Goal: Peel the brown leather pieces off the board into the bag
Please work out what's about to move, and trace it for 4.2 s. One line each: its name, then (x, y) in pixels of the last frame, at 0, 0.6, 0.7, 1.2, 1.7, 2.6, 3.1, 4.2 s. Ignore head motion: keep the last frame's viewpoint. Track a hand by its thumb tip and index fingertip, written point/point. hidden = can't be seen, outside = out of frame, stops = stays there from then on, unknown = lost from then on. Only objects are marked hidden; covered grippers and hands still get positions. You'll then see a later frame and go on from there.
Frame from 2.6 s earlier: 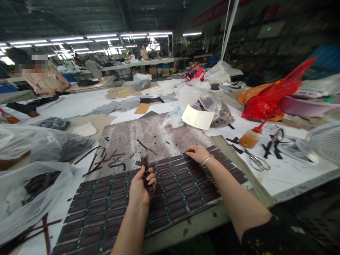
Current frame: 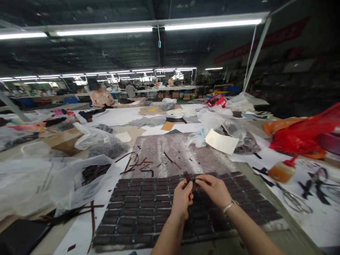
brown leather strip: (194, 181) (202, 182) (211, 184) (225, 170) (221, 171) hidden hidden hidden
brown leather strip: hidden hidden hidden hidden hidden hidden (195, 178) (234, 168)
right hand: (198, 181)/(195, 180) (207, 184)/(207, 184) (213, 179)/(211, 180) (227, 169)/(226, 171) (223, 170)/(222, 170) (227, 180)/(217, 174) (195, 182)/(195, 181) (236, 168)/(236, 168)

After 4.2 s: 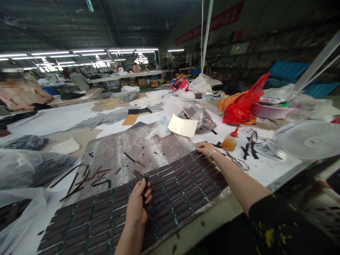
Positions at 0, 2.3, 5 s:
bunch of brown leather strips: (143, 187) outside hidden
glue bottle with red nozzle: (230, 142) hidden outside
left hand: (147, 180)/(146, 183) outside unknown
right hand: (198, 150)/(198, 150) (68, 198)/(74, 199) outside

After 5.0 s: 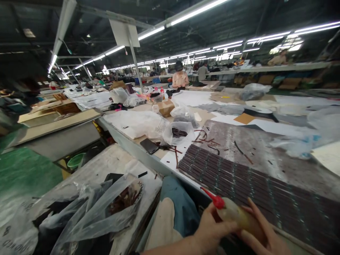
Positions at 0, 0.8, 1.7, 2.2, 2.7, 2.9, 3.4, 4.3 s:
glue bottle with red nozzle: (236, 215) (216, 182) (226, 183) (204, 173) (213, 171) (208, 170) (212, 170) (218, 176)
left hand: (239, 229)/(233, 206) outside/(214, 238) (212, 188)/(214, 172) (201, 173)/(201, 166) (177, 170)/(178, 164) (175, 167)/(178, 166) (176, 166)/(176, 164) (191, 178)/(187, 167)
right hand: (244, 228)/(247, 201) (217, 189)/(225, 176) (235, 181)/(231, 180) (206, 184)/(213, 167) (215, 174)/(224, 165) (209, 174)/(217, 166) (216, 174)/(223, 166) (221, 178)/(228, 171)

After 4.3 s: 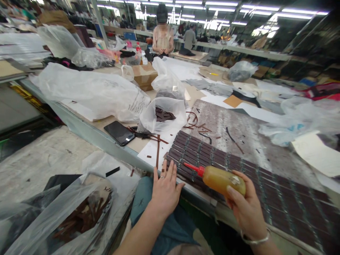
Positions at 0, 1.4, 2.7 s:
glue bottle with red nozzle: (221, 181) outside outside
left hand: (182, 181)/(177, 165) (208, 170)/(209, 156) (273, 189)/(265, 171)
right hand: (228, 186)/(233, 172) outside outside

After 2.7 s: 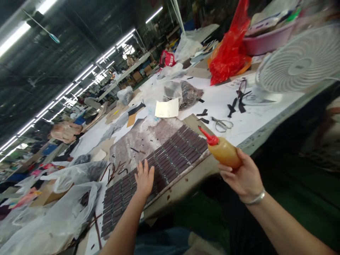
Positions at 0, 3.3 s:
glue bottle with red nozzle: (223, 151) (217, 161)
left hand: (153, 170)/(147, 162) (155, 161)/(147, 155)
right hand: (238, 152)/(227, 149) (226, 158)/(220, 157)

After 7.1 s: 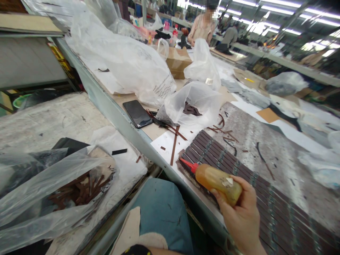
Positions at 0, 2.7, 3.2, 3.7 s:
glue bottle with red nozzle: (215, 182) (259, 231) (270, 244) outside
right hand: (215, 191)/(232, 178) (261, 246)/(283, 229) outside/(293, 244) outside

